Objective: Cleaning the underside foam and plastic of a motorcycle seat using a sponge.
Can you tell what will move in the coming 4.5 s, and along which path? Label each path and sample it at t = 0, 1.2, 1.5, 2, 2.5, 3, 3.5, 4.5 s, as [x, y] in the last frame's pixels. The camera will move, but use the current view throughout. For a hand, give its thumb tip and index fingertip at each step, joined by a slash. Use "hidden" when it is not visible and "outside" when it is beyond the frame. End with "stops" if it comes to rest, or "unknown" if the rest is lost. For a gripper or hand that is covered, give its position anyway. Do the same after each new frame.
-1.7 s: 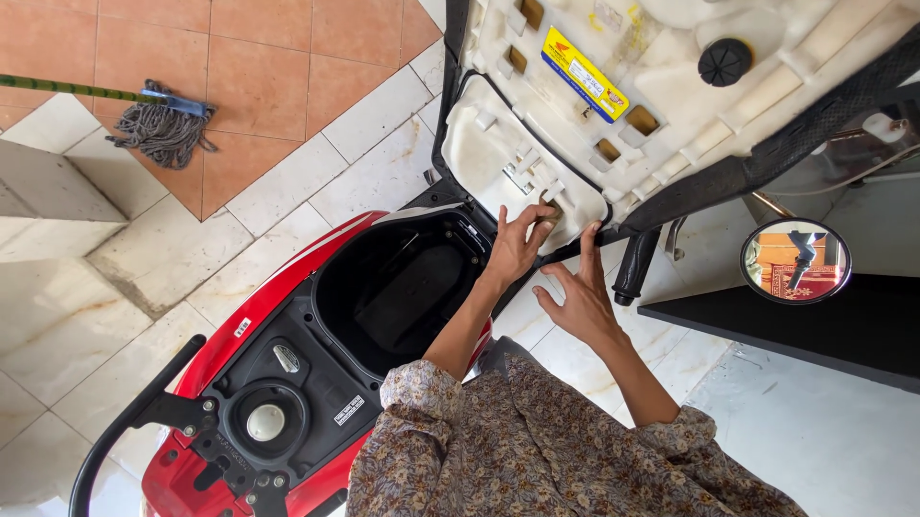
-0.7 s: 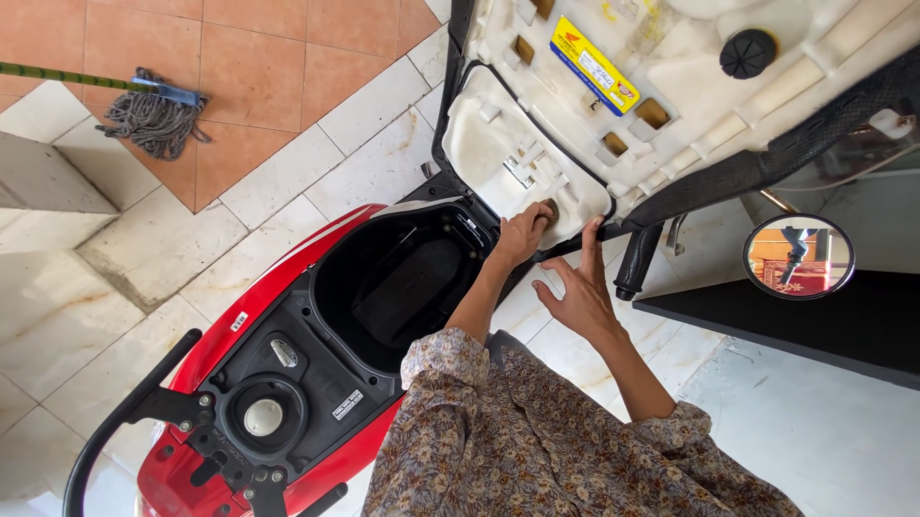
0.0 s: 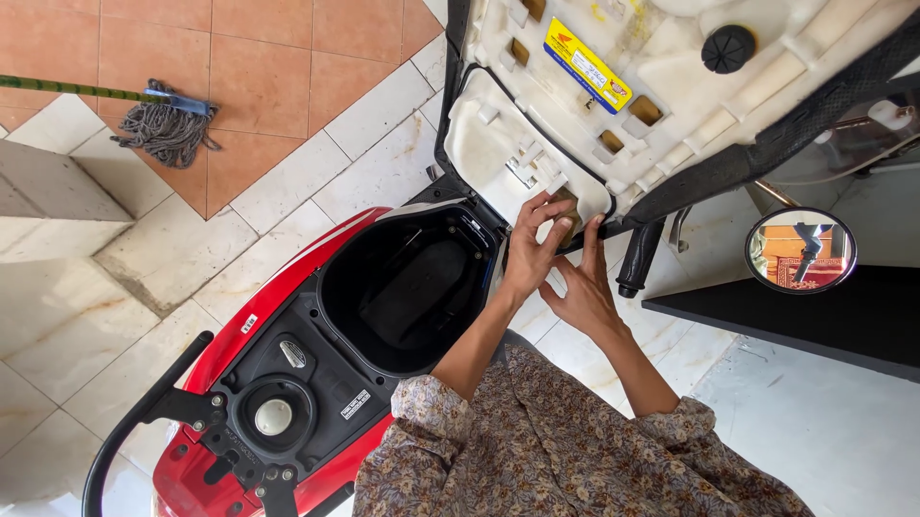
olive-green sponge: [565, 210] [526, 183] [560, 172] [544, 177] [507, 172] [513, 169] [497, 162] [505, 130]
left hand: [568, 222]/[569, 204] [511, 197]/[511, 185] [565, 195]/[567, 177] [538, 200]/[551, 174] [500, 194]/[500, 170] [533, 215]/[546, 186] [490, 204]/[495, 177] [517, 155]/[526, 142]
right hand: [543, 285]/[550, 253] [540, 280]/[550, 263] [539, 280]/[549, 261] [540, 281]/[550, 262] [539, 281]/[548, 262] [539, 280]/[549, 260] [537, 281]/[547, 262] [546, 253]/[563, 225]

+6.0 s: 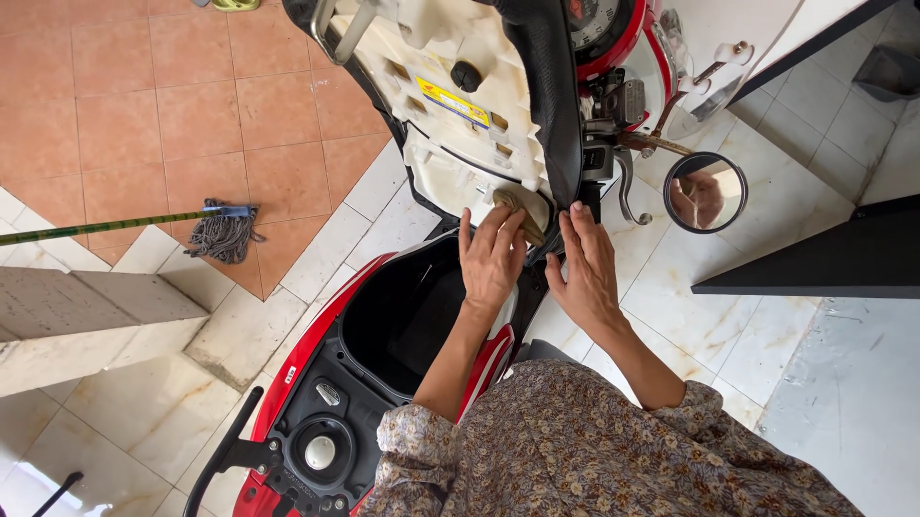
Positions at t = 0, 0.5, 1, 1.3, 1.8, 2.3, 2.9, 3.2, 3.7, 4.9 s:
olive-green sponge: [519, 211] [518, 190] [504, 203] [487, 150] [516, 174] [526, 180] [528, 182] [537, 183] [521, 167] [522, 165]
left hand: [517, 232]/[519, 210] [524, 234]/[547, 200] [518, 244]/[530, 214] [513, 213]/[516, 176] [530, 223]/[550, 183] [535, 223]/[544, 184] [544, 222]/[542, 176] [537, 220]/[544, 186] [525, 206]/[540, 168] [544, 209]/[533, 170]

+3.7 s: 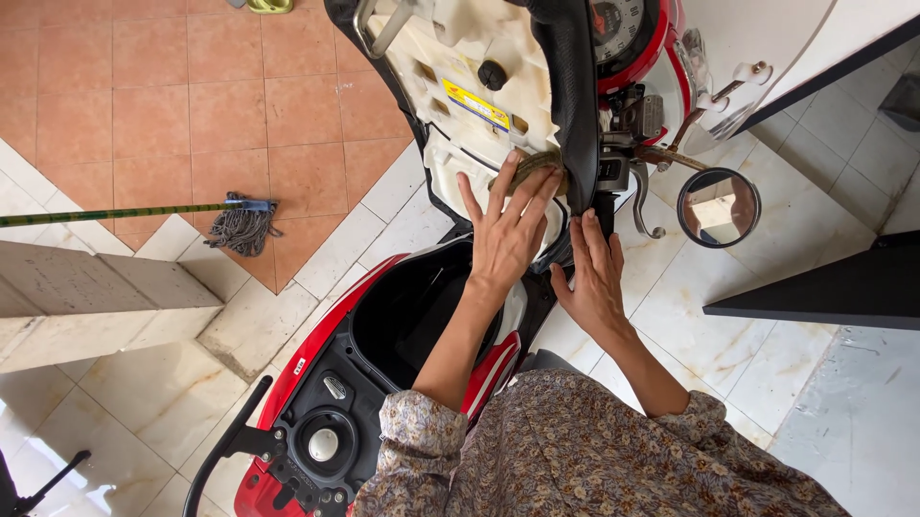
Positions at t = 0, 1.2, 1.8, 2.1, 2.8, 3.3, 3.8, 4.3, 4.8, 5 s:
olive-green sponge: [536, 172] [537, 170] [534, 182] [528, 175] [504, 157] [519, 172] [524, 176] [526, 159] [526, 154] [520, 146]
left hand: [538, 211]/[554, 174] [556, 214]/[548, 175] [540, 221]/[535, 183] [530, 214]/[535, 173] [502, 189]/[510, 160] [525, 185]/[509, 138] [524, 181]/[514, 144] [526, 168]/[510, 140] [520, 168]/[527, 144] [517, 166]/[521, 146]
right hand: [556, 269]/[577, 220] [554, 272]/[580, 221] [559, 265]/[587, 215] [537, 250]/[543, 198] [534, 244]/[552, 176] [531, 243]/[551, 174] [529, 246]/[553, 177] [533, 248]/[549, 188] [520, 250]/[541, 184] [511, 247]/[528, 187]

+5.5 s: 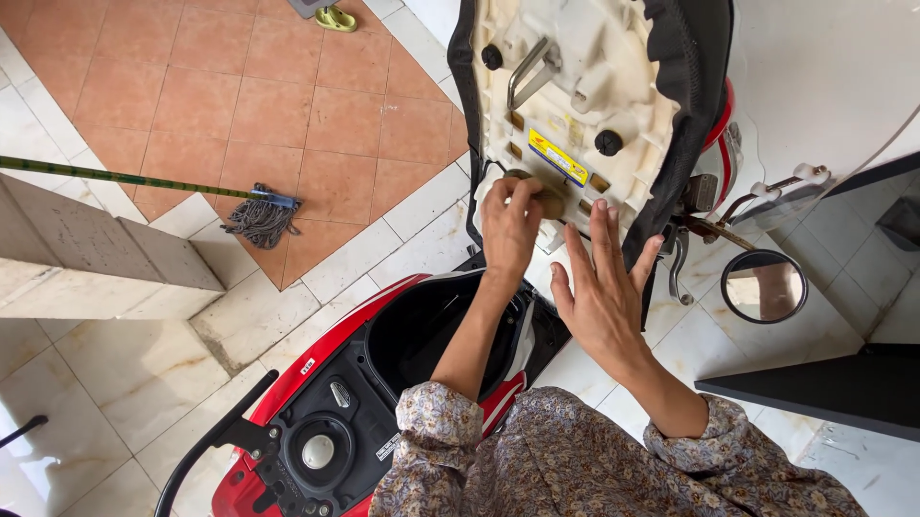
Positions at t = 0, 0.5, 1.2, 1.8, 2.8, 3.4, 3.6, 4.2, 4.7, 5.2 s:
olive-green sponge: [535, 194] [530, 170] [531, 178] [547, 181] [507, 156] [493, 144] [495, 141] [495, 146] [492, 144] [487, 137]
left hand: [534, 204]/[536, 185] [540, 192]/[538, 151] [551, 207]/[542, 178] [562, 204]/[550, 180] [513, 162]/[514, 144] [493, 160]/[488, 132] [494, 148]/[485, 117] [493, 155]/[480, 128] [492, 142]/[476, 120] [477, 130]/[470, 117]

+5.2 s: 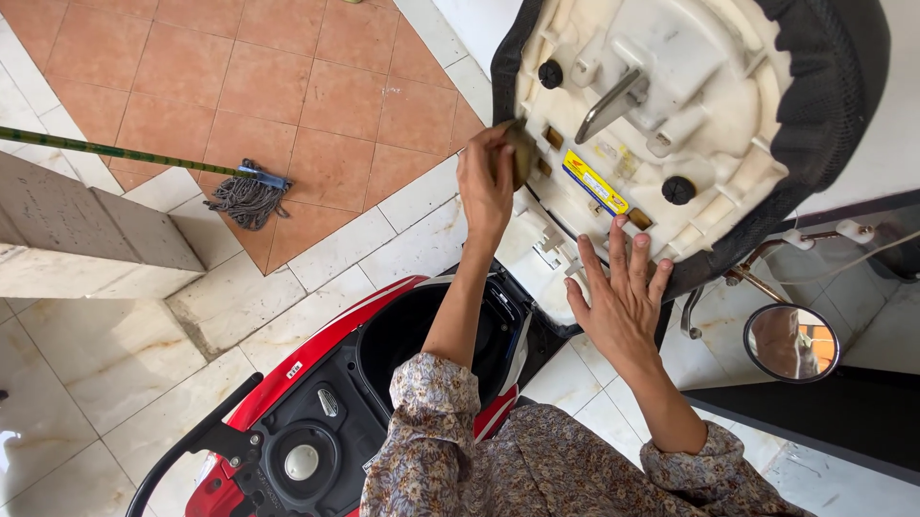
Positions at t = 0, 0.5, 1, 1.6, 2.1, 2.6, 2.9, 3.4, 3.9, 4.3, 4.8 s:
olive-green sponge: [516, 155] [524, 142] [528, 153] [504, 169] [510, 169] [502, 182] [502, 156] [530, 121] stops
left hand: [507, 147]/[500, 131] [534, 137]/[508, 104] [559, 168]/[525, 118] [509, 168]/[503, 155] [508, 170]/[511, 155] [494, 198]/[494, 171] [499, 177]/[490, 145] [522, 142]/[528, 101] [533, 150]/[534, 103] [537, 115]/[542, 93] [521, 146]/[529, 120]

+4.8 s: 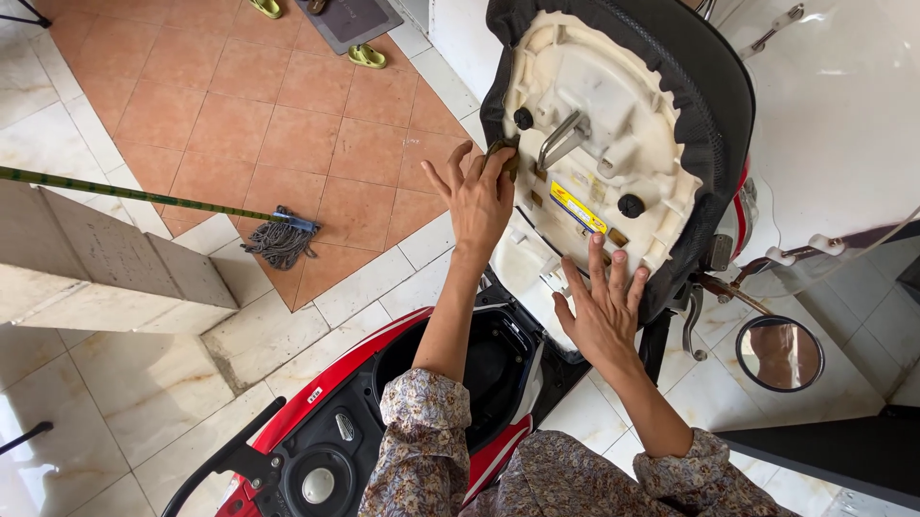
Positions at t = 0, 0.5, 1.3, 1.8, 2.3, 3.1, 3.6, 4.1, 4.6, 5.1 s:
olive-green sponge: [505, 155] [503, 145] [517, 157] [520, 142] [512, 134] [508, 174] [511, 187] [542, 199] [575, 213] [579, 211]
left hand: [502, 176]/[508, 152] [509, 166]/[510, 135] [529, 181]/[519, 138] [536, 155]/[509, 106] [513, 170]/[517, 124] [509, 198]/[507, 155] [515, 218]/[510, 168] [545, 224]/[543, 175] [572, 243]/[585, 194] [570, 240]/[592, 195]
right hand: [558, 294]/[567, 260] [559, 297]/[568, 261] [557, 296]/[567, 262] [559, 295]/[567, 262] [545, 305]/[555, 260] [535, 259]/[549, 207] [548, 273]/[557, 222] [562, 303]/[589, 264] [644, 279]/[628, 235] [659, 278]/[630, 234]

